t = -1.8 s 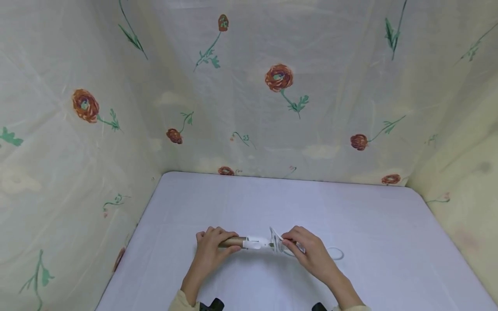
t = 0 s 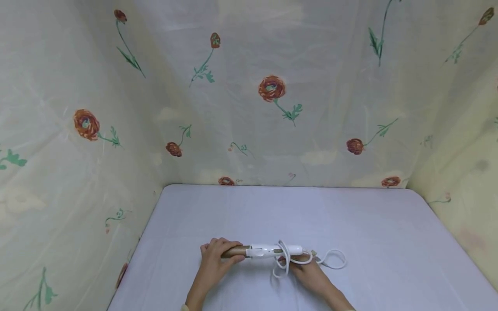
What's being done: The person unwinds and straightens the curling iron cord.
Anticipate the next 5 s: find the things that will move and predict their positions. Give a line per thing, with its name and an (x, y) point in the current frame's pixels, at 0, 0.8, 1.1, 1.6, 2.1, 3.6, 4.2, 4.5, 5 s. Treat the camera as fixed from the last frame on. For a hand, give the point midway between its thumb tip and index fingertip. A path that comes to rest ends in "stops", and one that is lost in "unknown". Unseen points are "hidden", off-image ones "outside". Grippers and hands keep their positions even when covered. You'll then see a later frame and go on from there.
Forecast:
right hand: (288, 253) (286, 266) (285, 269) (287, 271) (292, 264) (305, 236) (304, 238) (301, 251) (299, 261)

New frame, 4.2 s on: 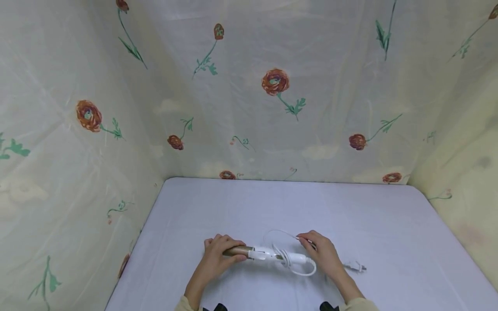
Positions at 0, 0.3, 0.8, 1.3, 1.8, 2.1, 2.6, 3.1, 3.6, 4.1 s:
white and gold curling iron with cord: (258, 253) (257, 249) (254, 238) (253, 233) (254, 232) (254, 232) (253, 232) (256, 238) (256, 240) (256, 244)
left hand: (255, 245) (255, 242) (252, 234) (252, 230) (252, 229) (252, 230) (252, 230) (253, 233) (253, 236) (253, 238)
right hand: (304, 232) (301, 245) (299, 256) (297, 256) (284, 241) (282, 242) (283, 249) (286, 261) (289, 260) (294, 249)

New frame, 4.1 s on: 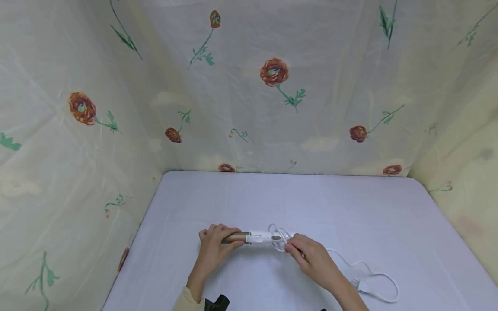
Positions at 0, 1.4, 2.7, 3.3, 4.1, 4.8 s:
right hand: (293, 243) (297, 228) (283, 245) (280, 263) (277, 279) (289, 254)

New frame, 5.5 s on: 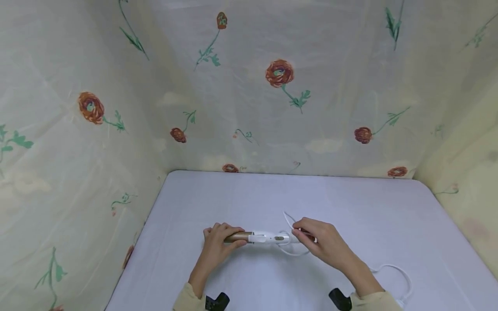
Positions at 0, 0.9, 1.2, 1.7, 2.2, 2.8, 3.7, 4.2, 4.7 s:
white and gold curling iron with cord: (258, 238) (257, 242) (257, 240) (255, 231) (256, 226) (254, 227) (255, 231) (254, 231) (251, 233)
right hand: (299, 228) (302, 221) (301, 224) (293, 241) (285, 248) (282, 255) (283, 263) (287, 259) (292, 250)

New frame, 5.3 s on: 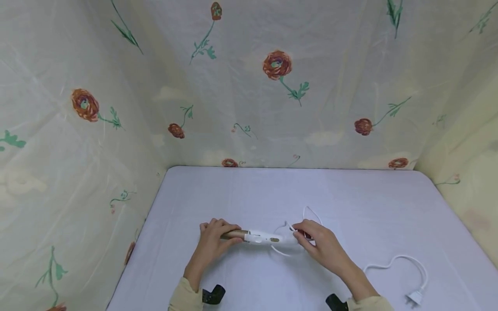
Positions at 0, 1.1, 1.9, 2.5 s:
white and gold curling iron with cord: (254, 237) (256, 240) (254, 223) (257, 230)
right hand: (300, 227) (293, 235) (275, 266) (274, 272)

